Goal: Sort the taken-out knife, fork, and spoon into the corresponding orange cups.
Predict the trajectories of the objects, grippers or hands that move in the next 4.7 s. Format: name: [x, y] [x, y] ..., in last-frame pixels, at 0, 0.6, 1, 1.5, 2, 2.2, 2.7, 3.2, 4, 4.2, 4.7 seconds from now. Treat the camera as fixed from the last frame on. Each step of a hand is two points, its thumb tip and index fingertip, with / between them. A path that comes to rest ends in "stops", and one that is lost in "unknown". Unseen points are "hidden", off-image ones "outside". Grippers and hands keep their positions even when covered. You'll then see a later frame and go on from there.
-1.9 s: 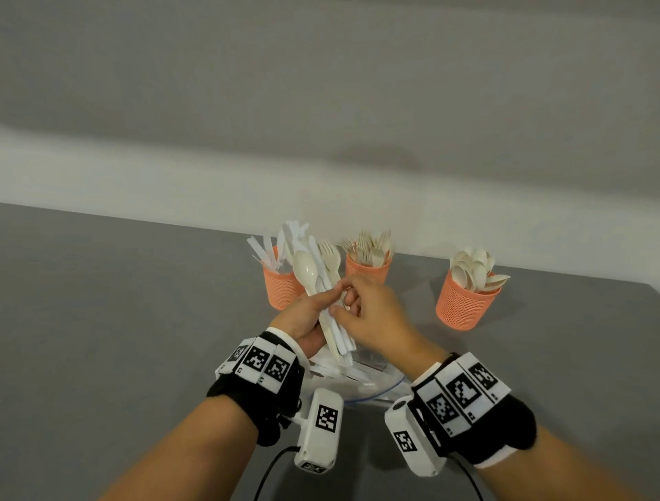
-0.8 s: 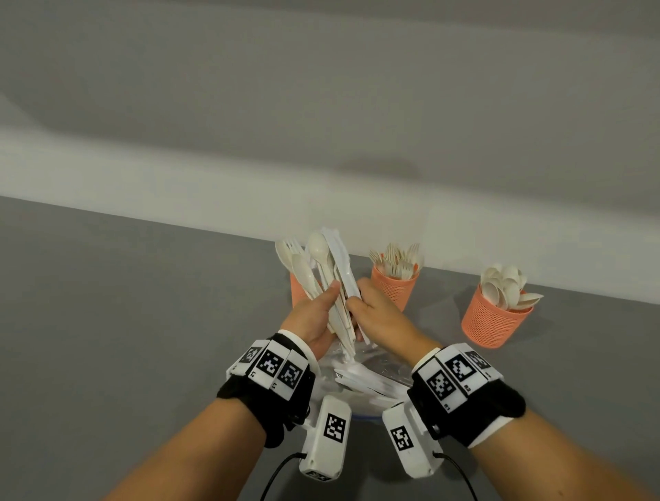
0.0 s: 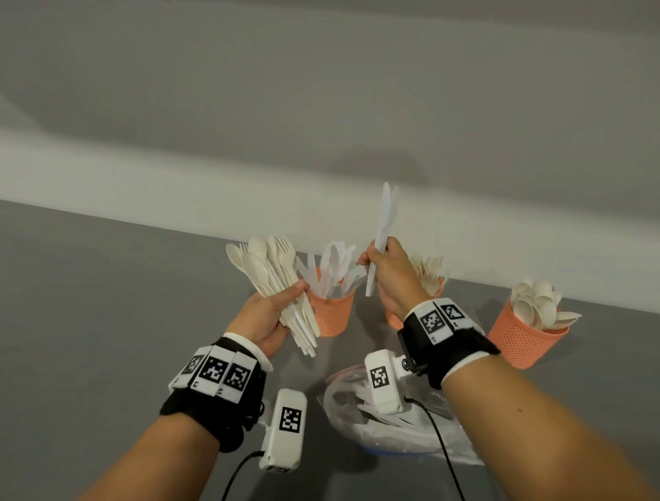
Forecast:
bunch of white plastic cutlery: [278, 287] [289, 280] [288, 278] [292, 273] [288, 272] [291, 270] [266, 270] [281, 278] [304, 281] [314, 282] [335, 288]
white plastic knife: [382, 236] [360, 262] hidden hidden hidden hidden hidden hidden hidden hidden hidden
few white plastic knives: hidden hidden hidden hidden [305, 279] [316, 281] [352, 307] [358, 231] hidden hidden hidden
few white plastic forks: hidden hidden hidden hidden hidden hidden hidden hidden hidden [357, 274] [394, 284]
left hand: [304, 282]/[305, 282] [316, 280]/[315, 269] [315, 273]/[315, 267] [317, 268]/[324, 264] [318, 266]/[327, 266] [326, 267]/[327, 267] [290, 260]/[289, 260] [305, 268]/[307, 263] [337, 286]/[341, 269] [346, 283]/[352, 269] [368, 302]/[377, 286]
right hand: [370, 249]/[366, 246] [353, 271]/[349, 269] [367, 264]/[366, 238] [327, 337]/[306, 289] [338, 308]/[331, 303] [343, 315]/[336, 307] [376, 330]/[371, 330] [343, 256]/[340, 249] [307, 270]/[314, 267] [344, 256]/[339, 255] [350, 283]/[352, 282]

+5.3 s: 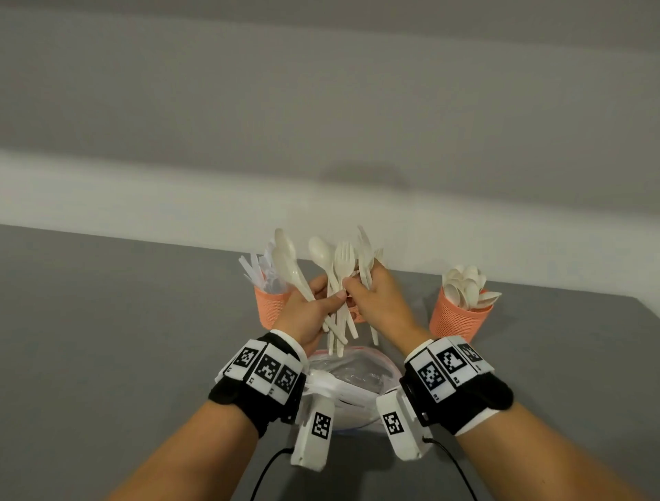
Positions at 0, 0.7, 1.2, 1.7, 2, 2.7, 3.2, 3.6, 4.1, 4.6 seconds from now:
bunch of white plastic cutlery: [320, 289] [311, 271] [314, 261] [314, 262] [319, 263] [382, 265] [539, 248] [502, 263] [465, 286] hidden
few white plastic forks: [368, 279] [440, 233] [401, 238] [377, 257] [367, 265] hidden hidden hidden hidden hidden
left hand: [344, 296]/[352, 274] [335, 267]/[342, 261] [336, 255]/[342, 251] [337, 256]/[343, 252] [341, 259]/[346, 255] [414, 279]/[417, 272] [489, 319]/[467, 280] [485, 321]/[439, 272] [487, 324]/[443, 269] [454, 277]/[444, 261]
right hand: [343, 277]/[342, 270] [428, 228]/[424, 221] [392, 235]/[388, 231] [367, 258]/[363, 259] [374, 254]/[383, 243] [362, 269]/[380, 231] [523, 237]/[541, 224] [496, 253]/[516, 240] [473, 263]/[457, 263] [447, 266]/[440, 251]

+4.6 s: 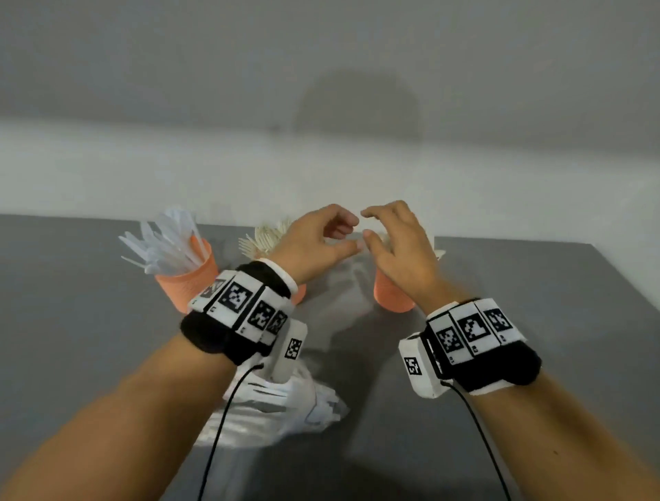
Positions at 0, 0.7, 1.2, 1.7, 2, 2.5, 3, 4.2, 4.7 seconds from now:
clear zip bag of cutlery: [268, 408] [265, 383] [275, 371] [279, 369] [283, 387] stops
thick bundle of white plastic knives: hidden [248, 382] [299, 359] [366, 297] [276, 307] [235, 304] [230, 307] [251, 239] [190, 215]
pair of white plastic spoons: hidden hidden hidden hidden hidden [223, 285] [200, 287] [129, 265] [106, 242]
left hand: [371, 246]/[362, 225] [206, 397]/[219, 346] [216, 379]/[231, 336] [220, 387]/[215, 359] [273, 394]/[269, 306] [252, 318]/[263, 308] [233, 311]/[248, 302] [155, 278]/[140, 303] [110, 257]/[138, 256]
right hand: [368, 230]/[364, 212] [258, 435]/[259, 366] [265, 389]/[271, 380] [344, 265]/[347, 283] [251, 287]/[253, 305] [232, 291]/[229, 303] [236, 287]/[232, 293] [241, 226]/[235, 223] [176, 208]/[172, 210]

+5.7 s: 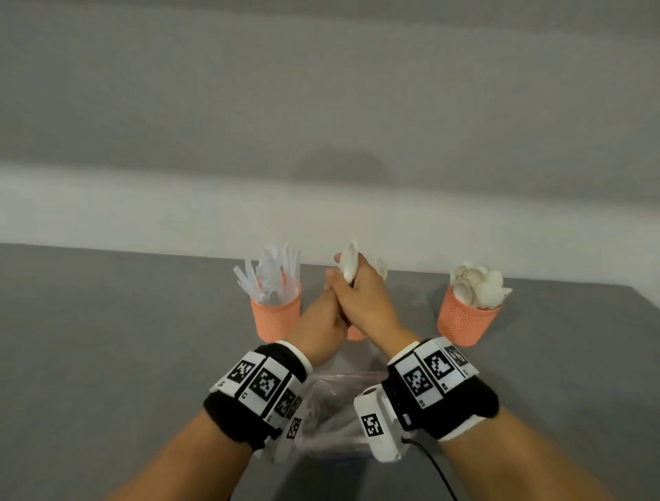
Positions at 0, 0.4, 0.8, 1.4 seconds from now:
pair of white plastic spoons: [348, 277] [539, 270] [535, 267] hidden
left hand: [346, 307]/[352, 293] [473, 335]/[441, 292] [493, 317]/[439, 264] [492, 313]/[439, 262]
right hand: [325, 267]/[332, 255] [519, 256]/[526, 266] [525, 259]/[525, 256] [500, 251]/[492, 233]

